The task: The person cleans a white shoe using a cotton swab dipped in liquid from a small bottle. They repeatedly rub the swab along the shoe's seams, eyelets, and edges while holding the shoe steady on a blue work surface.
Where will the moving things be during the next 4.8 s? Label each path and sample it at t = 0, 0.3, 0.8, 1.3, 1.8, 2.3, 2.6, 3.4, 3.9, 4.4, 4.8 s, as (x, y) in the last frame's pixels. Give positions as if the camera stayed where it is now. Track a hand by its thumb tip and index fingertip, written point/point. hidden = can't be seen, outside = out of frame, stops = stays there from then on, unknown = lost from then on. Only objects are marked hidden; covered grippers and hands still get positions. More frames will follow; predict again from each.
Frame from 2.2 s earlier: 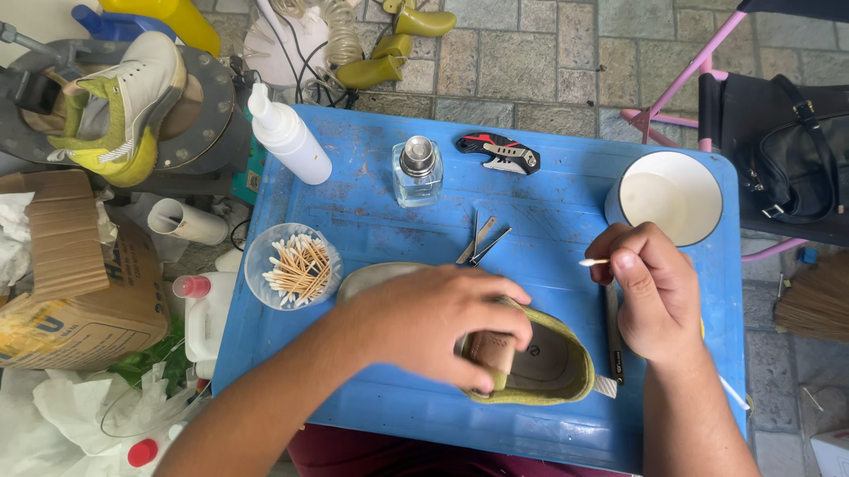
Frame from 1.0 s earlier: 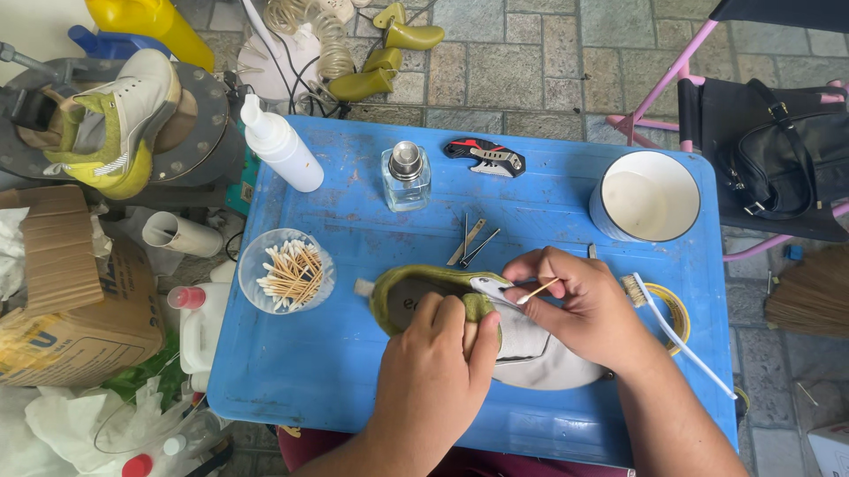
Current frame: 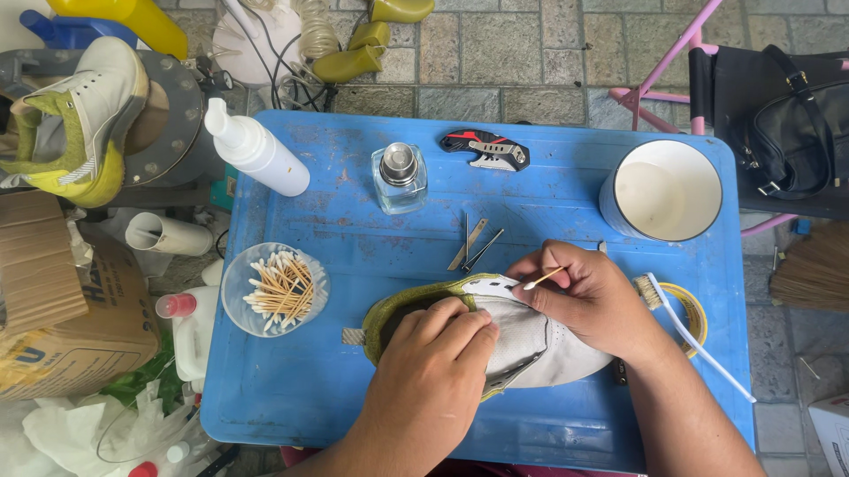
white and green shoe: (491, 334) (491, 333) (491, 334) (491, 335) (502, 336) (517, 335) (501, 340) (491, 362) (484, 363) (483, 363) (479, 369)
cotton swab: (544, 277) (544, 276) (548, 273) (551, 273) (580, 263) (693, 348) (684, 347) (664, 360) (614, 339) (629, 332) (611, 325)
left hand: (483, 366)/(492, 329) (483, 366)/(492, 328) (487, 370)/(499, 337) (510, 390)/(510, 335) (518, 357)/(529, 326) (481, 371)/(472, 350) (477, 415)/(443, 388) (487, 415)/(443, 450) (609, 421)/(606, 336) (590, 386)/(576, 296) (583, 381)/(568, 297)
right hand: (524, 290)/(565, 288) (521, 289)/(563, 287) (524, 288)/(567, 284) (521, 291)/(570, 283) (549, 289)/(594, 279) (730, 350)/(708, 353) (684, 350)/(692, 348) (665, 364)/(667, 355) (616, 353)/(622, 337) (640, 348)/(642, 330) (625, 340)/(623, 322)

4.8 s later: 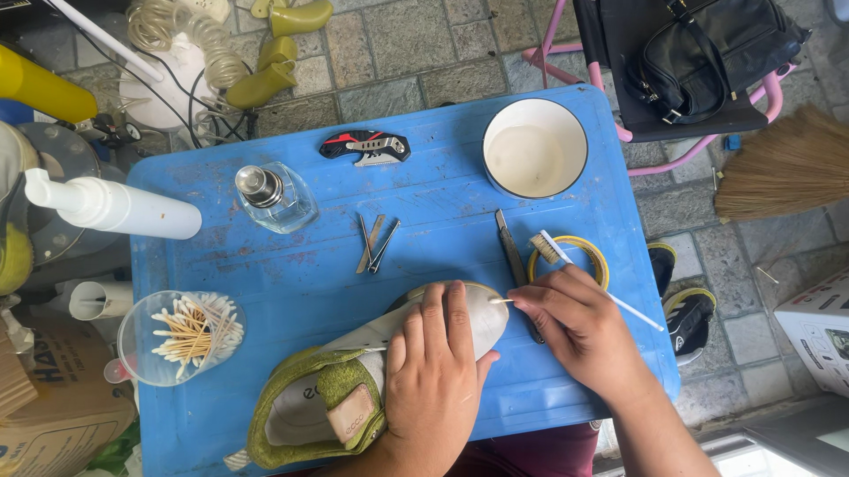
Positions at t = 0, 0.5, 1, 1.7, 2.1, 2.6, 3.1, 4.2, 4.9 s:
white and green shoe: (379, 372) (374, 376) (380, 376) (386, 374) (383, 376) (360, 383) (359, 383) (363, 379) (366, 377)
cotton swab: (505, 301) (497, 304) (473, 240) (279, 169) (272, 187) (478, 293) (487, 309) (479, 300) (489, 302)
left hand: (494, 360)/(453, 284) (493, 368)/(445, 285) (494, 372)/(441, 289) (490, 373)/(436, 291) (487, 373)/(431, 291) (481, 378)/(429, 291) (484, 374)/(433, 288) (490, 372)/(441, 287) (496, 373)/(442, 287)
right hand: (522, 312)/(514, 295) (516, 314)/(506, 296) (465, 258)/(470, 242) (282, 181)/(275, 169) (271, 188)/(280, 176) (491, 294)/(483, 287) (502, 313)/(487, 302) (502, 302)/(483, 293) (509, 306)/(491, 294)

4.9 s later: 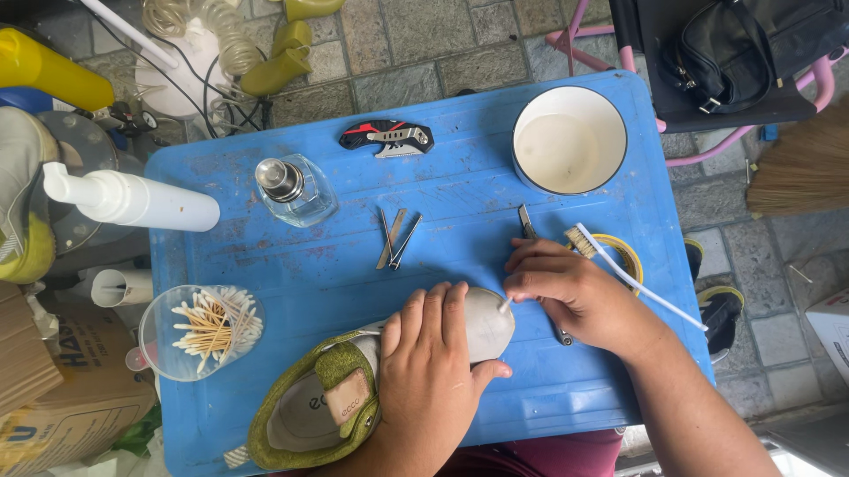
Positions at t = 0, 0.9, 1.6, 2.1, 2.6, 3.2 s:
white and green shoe: (378, 376) (375, 375) (373, 376) (375, 380) (374, 379) (361, 373)
cotton swab: (507, 302) (506, 299) (504, 301) (483, 305) (506, 306) (525, 296)
white toothbrush: (634, 282) (634, 282) (634, 282) (634, 282) (618, 292) (641, 260)
left hand: (512, 376)/(458, 285) (510, 378)/(456, 285) (506, 378)/(447, 281) (503, 378)/(442, 277) (501, 370)/(460, 279) (486, 370)/(455, 280)
right hand: (527, 307)/(509, 294) (527, 305)/(508, 292) (530, 307)/(506, 294) (498, 312)/(491, 296) (513, 313)/(509, 298) (526, 310)/(522, 295)

